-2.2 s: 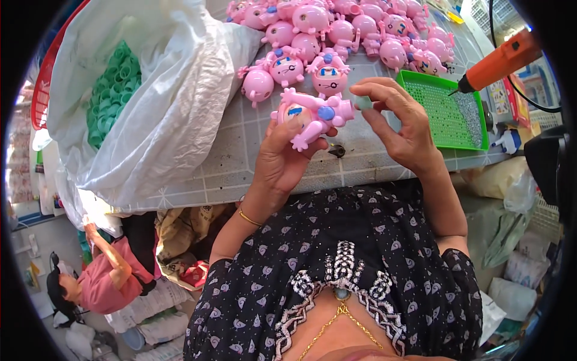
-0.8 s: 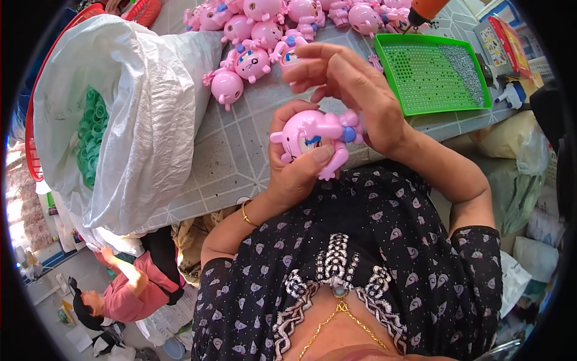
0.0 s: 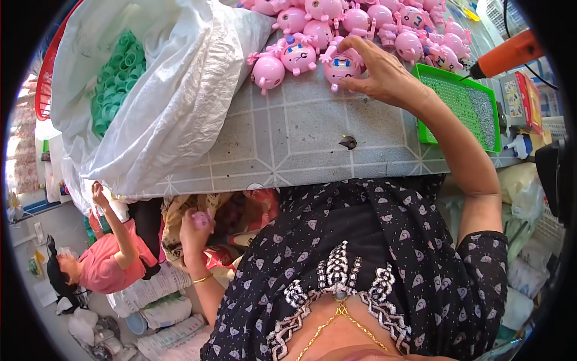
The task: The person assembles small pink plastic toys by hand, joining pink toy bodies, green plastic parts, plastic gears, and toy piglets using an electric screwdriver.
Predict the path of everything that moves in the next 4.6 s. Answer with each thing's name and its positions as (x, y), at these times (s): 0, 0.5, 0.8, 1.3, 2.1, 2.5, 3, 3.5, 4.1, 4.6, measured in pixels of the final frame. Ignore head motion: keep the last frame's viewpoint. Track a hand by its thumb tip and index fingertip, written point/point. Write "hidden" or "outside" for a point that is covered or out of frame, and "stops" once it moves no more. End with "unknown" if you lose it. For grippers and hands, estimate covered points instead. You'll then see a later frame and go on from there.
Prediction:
pink plastic toy figure: (342, 66) (329, 77) (326, 92) (336, 105) (354, 105) (378, 103) (409, 112) (409, 119) (413, 115) (414, 112)
orange electric screwdriver: (507, 55) (507, 55) (507, 55) (507, 55) (507, 55) (507, 55) (506, 60) (503, 65) (500, 64) (510, 77)
left hand: (209, 222)/(196, 213) (319, 124)/(299, 84) (344, 111)/(324, 75) (340, 133)/(337, 86) (339, 118)/(347, 73) (389, 123)/(383, 90) (409, 128)/(411, 97) (406, 132)/(411, 105) (408, 131)/(415, 99) (404, 127)/(413, 96)
right hand: (344, 78)/(344, 52) (347, 72)/(343, 48) (350, 79)/(347, 56) (359, 112)/(348, 103) (382, 118)/(371, 89) (481, 62)/(495, 53) (481, 31)/(489, 30) (471, 56)/(474, 58) (474, 58)/(477, 58) (514, 70)/(506, 66)

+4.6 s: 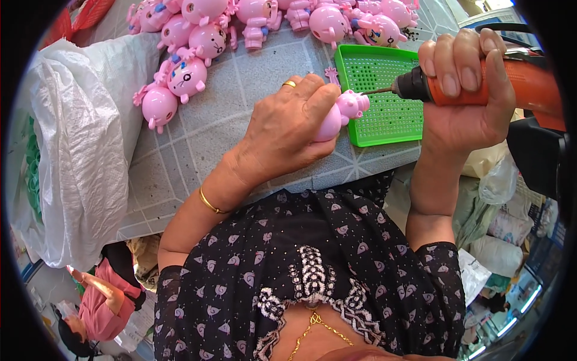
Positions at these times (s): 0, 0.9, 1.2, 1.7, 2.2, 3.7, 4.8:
pink plastic toy figure: (338, 114) (342, 114) (340, 114) (339, 110) (336, 111) (339, 107) (306, 138)
orange electric screwdriver: (500, 85) (482, 70) (469, 68) (480, 62) hidden (477, 88) (472, 56)
left hand: (329, 132)/(336, 94) (328, 136)/(338, 95) (329, 136)/(335, 97) (333, 131)/(334, 96) (333, 129)/(333, 93) (336, 127)/(337, 88) (304, 145)/(278, 91)
right hand: (498, 61)/(486, 53) (462, 51)/(454, 47) (428, 40)/(437, 70) (449, 31)/(448, 25) unknown

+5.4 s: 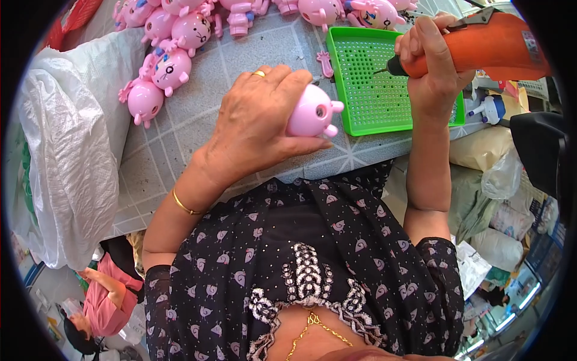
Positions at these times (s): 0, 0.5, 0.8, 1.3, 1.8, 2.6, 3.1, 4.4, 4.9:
pink plastic toy figure: (311, 110) (326, 94) (327, 95) (329, 95) (329, 95) (324, 94) (326, 89) stops
orange electric screwdriver: (473, 47) (508, 74) (502, 68) (484, 55) (482, 53) (467, 38) (486, 59) (483, 56) (501, 84)
left hand: (319, 142)/(312, 81) (323, 122)/(327, 68) (323, 120)/(326, 69) (329, 116)/(325, 70) (328, 116)/(324, 69) (329, 115)/(318, 68) (330, 118)/(321, 61) (328, 116)/(319, 63) (328, 113)/(318, 64)
right hand: (425, 29)/(427, 23) (496, 46)/(485, 44) (487, 43)/(472, 20) (455, 29)/(444, 17) (424, 3)/(431, 10) (405, 7)/(413, 18) (445, 32)/(451, 31) (450, 35)/(450, 40) (499, 68)/(480, 37)

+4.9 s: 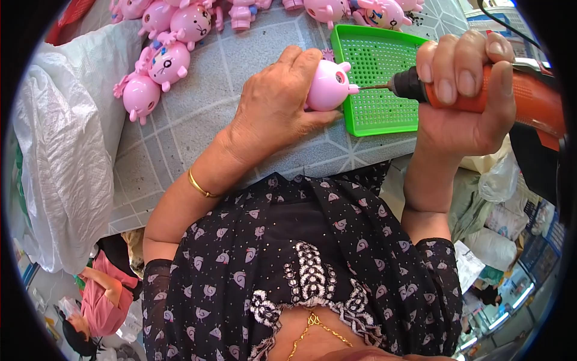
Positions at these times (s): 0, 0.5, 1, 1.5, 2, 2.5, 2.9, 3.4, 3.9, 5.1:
pink plastic toy figure: (328, 85) (326, 85) (327, 84) (326, 85) (310, 65) (263, 43) (241, 21) (232, 11) (210, 49) (232, 67)
orange electric screwdriver: (509, 95) (497, 83) (496, 82) (485, 81) (521, 85) (512, 52) hidden hidden hidden hidden
left hand: (330, 111)/(322, 61) (330, 111)/(322, 62) (330, 110)/(322, 62) (331, 107)/(318, 64) (328, 89)/(307, 46) (220, 4)/(285, 24) (177, 7)/outside (151, 32)/(223, 5) (149, 43)/(210, 26) (199, 40)/(236, 40)
right hand: (508, 79)/(493, 48) (485, 71)/(468, 38) (483, 68)/(470, 39) (448, 52)/(447, 74) (490, 45)/(482, 34) (474, 56)/(507, 57) (295, 87)/(311, 41) (302, 24)/(307, 15) (268, 77)/(270, 55) (43, 119)/(43, 115)

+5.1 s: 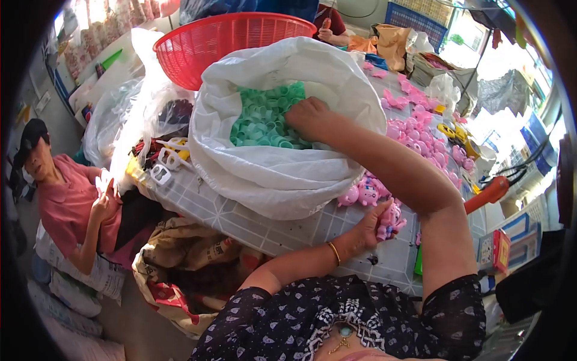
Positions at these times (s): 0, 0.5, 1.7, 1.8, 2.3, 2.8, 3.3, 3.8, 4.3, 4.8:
pink plastic toy figure: (389, 219) (386, 216) (391, 212) (392, 213) (392, 212) (397, 219) (397, 243) (385, 241) (212, 264) hidden
pink plastic toy figure: (397, 171) (397, 171) (397, 171) (397, 171) (397, 171) (397, 171) (397, 171) (397, 171) (395, 168) (412, 211)
small green plastic cap: hidden (414, 184) (403, 230) (402, 230) (401, 232) (412, 233) (412, 259) (397, 252) hidden hidden
left hand: (390, 199)/(396, 209) (377, 193)/(395, 206) (381, 193)/(394, 199) (383, 195)/(395, 198) (389, 205)/(399, 200) (392, 207)/(400, 212) (401, 236)/(403, 228) (390, 247)/(390, 228) (216, 267)/(202, 256) (384, 217)/(384, 189)
right hand: (299, 126)/(296, 123) (414, 193)/(411, 173) (398, 236)/(406, 222) (398, 236)/(405, 225) (396, 238)/(403, 229) (414, 236)/(415, 226) (424, 223)/(414, 219) (407, 208)/(402, 205) (383, 173)/(396, 157) (428, 194)/(414, 207)

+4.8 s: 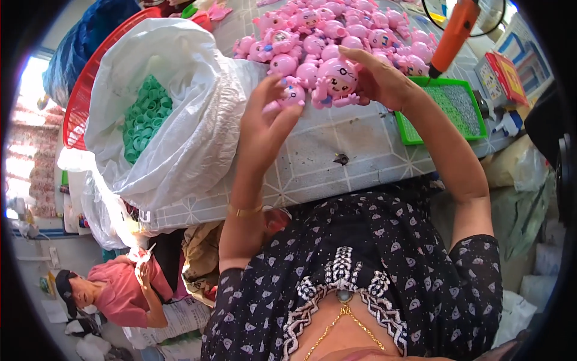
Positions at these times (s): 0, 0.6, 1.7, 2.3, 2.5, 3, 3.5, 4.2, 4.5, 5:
pink plastic toy figure: (336, 81) (329, 91) (314, 95) (358, 113) (361, 117) (357, 125) (357, 115) (382, 117) (385, 117) (388, 118)
orange electric screwdriver: (454, 34) (454, 34) (454, 34) (454, 34) (454, 34) (454, 34) (454, 34) (429, 39) (421, 36) (406, 41)
left hand: (299, 114)/(283, 82) (307, 74)/(325, 71) (282, 84)/(316, 75) (366, 133)/(361, 101) (373, 142)/(369, 113) (357, 114)/(368, 113) (366, 127)/(359, 107) (385, 128)/(380, 105) (388, 127)/(383, 107) (391, 127)/(384, 106)
right hand: (341, 49)/(339, 74) (334, 108)/(339, 79) (334, 116)/(341, 102) (369, 115)/(370, 99) (373, 117)/(374, 102) (379, 115)/(374, 100) (449, 78)/(459, 67) (423, 22)/(429, 14) (407, 36)/(414, 40) (405, 40)/(414, 43)

